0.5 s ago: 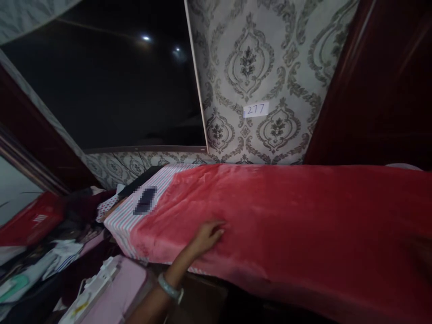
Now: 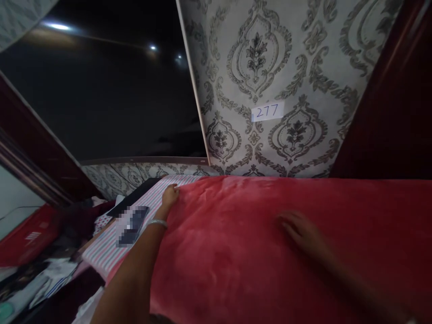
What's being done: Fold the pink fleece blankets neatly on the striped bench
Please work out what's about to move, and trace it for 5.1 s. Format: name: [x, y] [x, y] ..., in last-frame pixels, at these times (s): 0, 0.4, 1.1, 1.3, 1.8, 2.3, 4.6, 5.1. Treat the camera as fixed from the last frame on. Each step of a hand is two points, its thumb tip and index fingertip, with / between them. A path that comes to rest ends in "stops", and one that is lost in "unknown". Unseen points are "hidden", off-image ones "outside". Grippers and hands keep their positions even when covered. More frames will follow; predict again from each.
pink fleece blanket: [324, 248] [313, 237] [308, 230] [308, 230] [301, 227] [303, 229] [290, 224] [290, 224]
left hand: [178, 188]/[178, 185] [195, 182]/[194, 184] [190, 172]/[188, 171] [193, 175]/[190, 173] [187, 180]/[184, 179] [186, 177]/[182, 174] unknown
right hand: [285, 222]/[277, 222] [282, 224]/[274, 223] [283, 223]/[274, 222] [284, 224]/[275, 222] [284, 225]/[277, 223] [284, 225]/[276, 222] [276, 217]/[274, 215] [284, 213]/[276, 210]

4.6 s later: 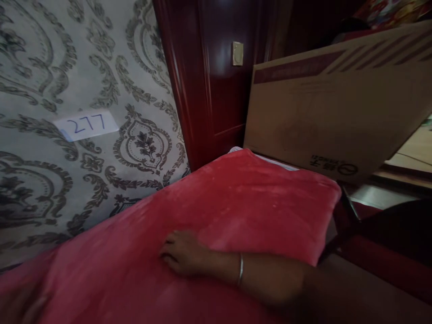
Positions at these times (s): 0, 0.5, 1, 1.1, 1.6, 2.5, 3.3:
pink fleece blanket: [182, 248] [182, 248] [189, 234] [190, 231] [190, 230] [197, 232] [199, 232]
right hand: [163, 261]/[161, 260] [167, 250]/[158, 255] [272, 169]/[264, 164] [279, 164]/[272, 160] [278, 161]/[275, 162] [245, 152]/[238, 147] [234, 158]/[232, 155]

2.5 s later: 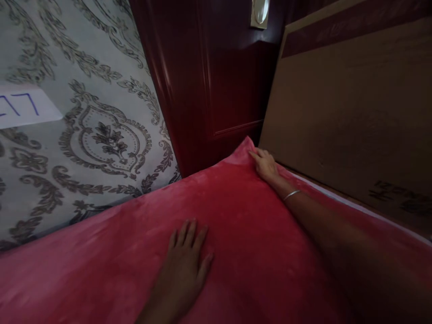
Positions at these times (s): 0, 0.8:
right hand: [256, 159]/[247, 151] [241, 165]/[240, 160]

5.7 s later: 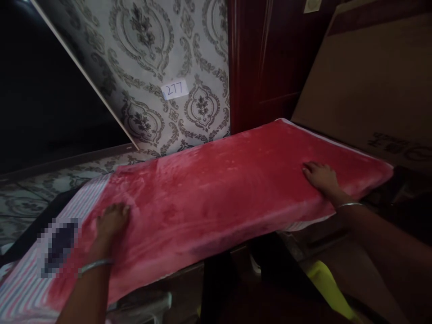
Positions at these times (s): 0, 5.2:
left hand: [128, 206]/[128, 204] [172, 208]/[168, 196]
right hand: [303, 166]/[304, 164] [342, 155]/[351, 151]

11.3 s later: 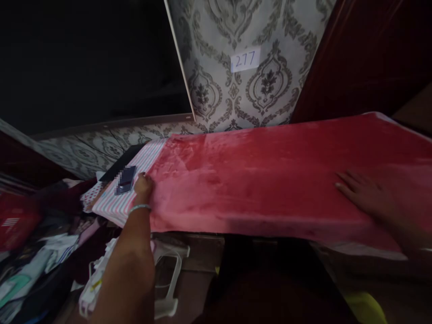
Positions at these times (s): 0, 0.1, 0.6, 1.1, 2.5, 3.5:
pink fleece blanket: [287, 173] [287, 172] [286, 175] [286, 175] [281, 175] [276, 176]
left hand: [148, 177]/[143, 174] [149, 178]/[143, 172] [182, 182]/[185, 178] [225, 197]/[227, 197] [151, 175]/[147, 172] [154, 173]/[153, 172]
right hand: [339, 184]/[333, 174] [339, 183]/[335, 173] [338, 182]/[336, 173] [338, 181]/[337, 173] [300, 177]/[295, 175] [267, 171]/[265, 170]

